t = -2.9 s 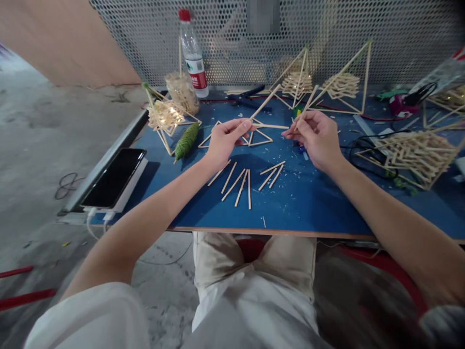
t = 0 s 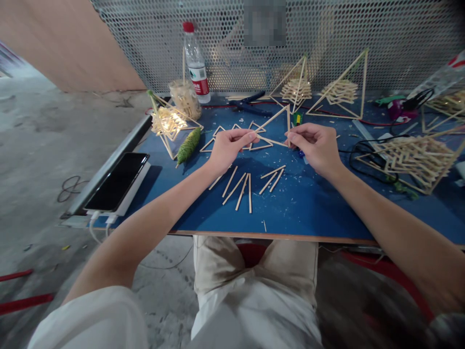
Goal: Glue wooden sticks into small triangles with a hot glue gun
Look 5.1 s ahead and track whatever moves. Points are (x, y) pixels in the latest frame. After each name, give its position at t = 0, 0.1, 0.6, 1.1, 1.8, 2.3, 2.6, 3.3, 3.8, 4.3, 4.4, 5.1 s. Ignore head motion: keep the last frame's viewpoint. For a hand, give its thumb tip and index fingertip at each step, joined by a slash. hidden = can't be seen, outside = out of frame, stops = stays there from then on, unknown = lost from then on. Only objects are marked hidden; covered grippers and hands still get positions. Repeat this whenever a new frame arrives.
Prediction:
V-shaped pair of glued wooden sticks: (270, 129) (270, 129) (270, 128) (269, 129) (257, 117) (258, 117) (255, 118) (255, 118) (259, 123) (260, 121) (259, 116) (261, 124)
single wooden stick: (288, 126) (288, 126) (288, 126) (288, 126) (274, 143) (271, 163) stops
blue hot glue gun: (301, 152) (301, 152) (301, 152) (301, 152) (301, 152) (305, 146) (295, 137) (309, 124) (330, 106) (324, 122) (324, 119) (341, 101)
green and yellow utility knife: (297, 119) (297, 119) (297, 119) (297, 119) (297, 119) (297, 119) (297, 119) (294, 132) (295, 128) (295, 128) (289, 127) (288, 127)
left hand: (258, 131)/(258, 135) (258, 131)/(258, 135) (258, 132)/(258, 135) (258, 132)/(259, 135) (247, 123)/(248, 128) (247, 122)/(248, 128) (245, 122)/(246, 128) (246, 123)/(246, 129) (247, 126)/(249, 131) (248, 124)/(249, 130) (247, 122)/(248, 128) (251, 128)/(250, 134)
right hand: (284, 134)/(287, 136) (284, 134)/(287, 136) (283, 134)/(287, 136) (283, 135)/(287, 137) (282, 148)/(280, 151) (312, 150)/(303, 140) (299, 143)/(295, 131) (303, 130)/(306, 125) (312, 112)/(310, 131) (309, 110)/(303, 124) (318, 102)/(297, 121) (339, 107)/(309, 129)

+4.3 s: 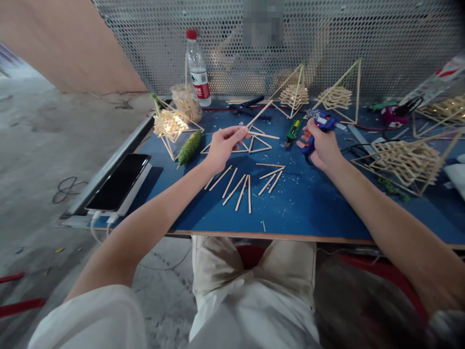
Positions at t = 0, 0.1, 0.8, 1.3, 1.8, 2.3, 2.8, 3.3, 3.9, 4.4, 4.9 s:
V-shaped pair of glued wooden sticks: (259, 124) (259, 120) (261, 127) (264, 132) (265, 133) (265, 133) (256, 118) (250, 113) stops
blue hot glue gun: (320, 126) (320, 124) (334, 109) (326, 119) (326, 119) (325, 120) (315, 125) (318, 125) (318, 125) (317, 125) (310, 125)
left hand: (248, 128)/(249, 133) (247, 125)/(248, 131) (251, 131)/(250, 137) (253, 134)/(253, 138) (252, 135)/(253, 138) (254, 135)/(254, 141) (246, 125)/(247, 132) (240, 122)/(242, 127) stops
right hand: (306, 115)/(300, 128) (315, 108)/(295, 125) (334, 113)/(306, 133) (325, 120)/(308, 146) (326, 120)/(312, 147) (322, 122)/(313, 149) (306, 127)/(303, 145) (315, 127)/(305, 149) (314, 128)/(308, 151) (313, 129)/(309, 151) (293, 131)/(299, 138)

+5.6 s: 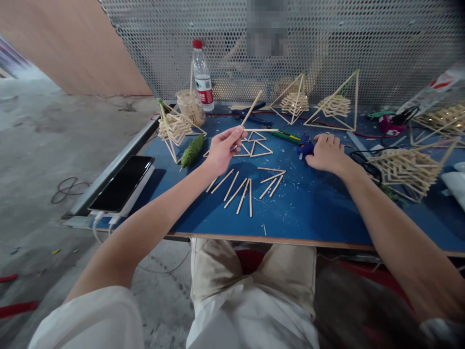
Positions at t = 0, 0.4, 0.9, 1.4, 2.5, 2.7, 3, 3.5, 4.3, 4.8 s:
V-shaped pair of glued wooden sticks: (253, 118) (255, 120) (255, 121) (263, 130) (269, 139) (270, 140) (271, 141) (271, 142) (267, 136) (270, 142)
single wooden stick: (271, 170) (271, 170) (282, 146) (302, 136) (295, 140) (294, 140) (292, 141) (291, 141) (285, 134) (286, 141)
left hand: (243, 127)/(244, 131) (245, 127)/(245, 132) (246, 127)/(245, 133) (252, 134)/(251, 139) (258, 140)/(258, 145) (259, 141)/(259, 145) (261, 142)/(259, 145) (261, 143)/(260, 146) (256, 139)/(256, 141) (259, 141)/(258, 145)
right hand: (309, 158)/(314, 142) (277, 164)/(278, 164) (287, 152)/(282, 148) (291, 137)/(292, 140) (285, 144)/(288, 139) (284, 146)/(288, 140) (283, 147)/(286, 142) (282, 148)/(285, 143) (286, 142)/(285, 141) (290, 137)/(287, 139)

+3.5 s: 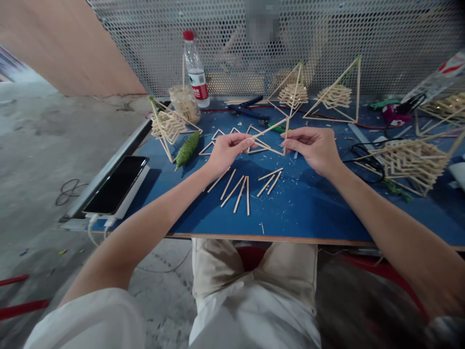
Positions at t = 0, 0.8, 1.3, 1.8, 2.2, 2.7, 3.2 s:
V-shaped pair of glued wooden sticks: (267, 137) (263, 131) (266, 137) (268, 146) (270, 146) (264, 132) (260, 127)
single wooden stick: (286, 136) (281, 128) (282, 136) (284, 146) (284, 147) (281, 129) (277, 124)
left hand: (257, 139)/(256, 141) (251, 134)/(252, 137) (255, 137)/(254, 140) (257, 144)/(256, 146) (256, 145)/(255, 151) (252, 134)/(252, 138) (248, 132)/(249, 136)
right hand: (279, 143)/(282, 138) (282, 137)/(282, 135) (286, 132)/(284, 133) (285, 134)/(286, 137) (283, 136)/(286, 139) (283, 137)/(281, 138) (278, 146)/(279, 147)

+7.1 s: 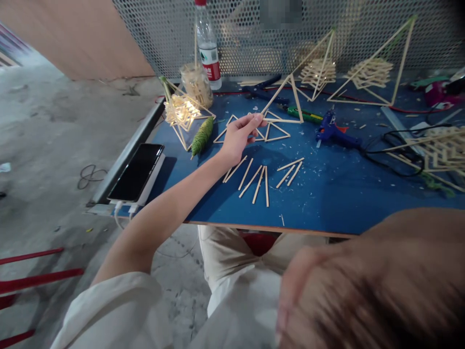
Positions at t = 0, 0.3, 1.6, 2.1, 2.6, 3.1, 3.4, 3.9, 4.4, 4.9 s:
V-shaped pair of glued wooden sticks: (278, 107) (283, 113) (285, 131) (288, 133) (290, 134) (290, 134) (289, 134) (288, 133) (286, 131) (288, 117)
single wooden stick: (297, 99) (304, 107) (299, 136) (302, 136) (304, 138) (304, 138) (302, 138) (300, 138) (298, 136) (302, 111)
left hand: (261, 114)/(264, 118) (269, 118)/(269, 124) (273, 125)/(271, 125) (277, 130)/(274, 129) (275, 131)/(284, 127) (274, 132)/(282, 129) (274, 131)/(282, 128) (273, 130)/(283, 128) (271, 128)/(278, 122) (273, 131)/(281, 129)

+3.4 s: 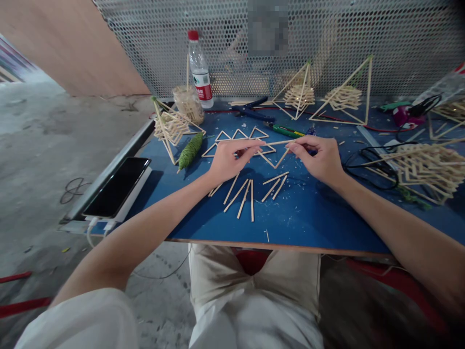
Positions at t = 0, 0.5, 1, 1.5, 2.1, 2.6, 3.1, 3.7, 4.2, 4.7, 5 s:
V-shaped pair of glued wooden sticks: (272, 150) (271, 149) (269, 147) (270, 135) (270, 133) (262, 146) (261, 152) (267, 148) (275, 153) (278, 160) (279, 162)
single wooden stick: (285, 154) (282, 154) (280, 152) (282, 130) (284, 128) (276, 138) (269, 148) (276, 158) (290, 160) (295, 165) (295, 168)
left hand: (257, 147)/(266, 145) (256, 147)/(266, 144) (255, 145)/(262, 139) (256, 148)/(263, 145) (257, 144)/(258, 144) (257, 142)/(253, 129) (260, 142)/(259, 142) (259, 140)/(258, 140) (264, 150)/(264, 148) (267, 158)/(264, 159) (268, 161)/(263, 160)
right hand: (287, 145)/(286, 149) (287, 144)/(287, 143) (289, 143)/(288, 142) (285, 148)/(287, 149) (286, 148)/(286, 148) (283, 152)/(283, 153) (278, 157)/(280, 159) (284, 146)/(287, 150) (294, 138)/(298, 146) (294, 143)/(298, 150) (294, 146)/(297, 153)

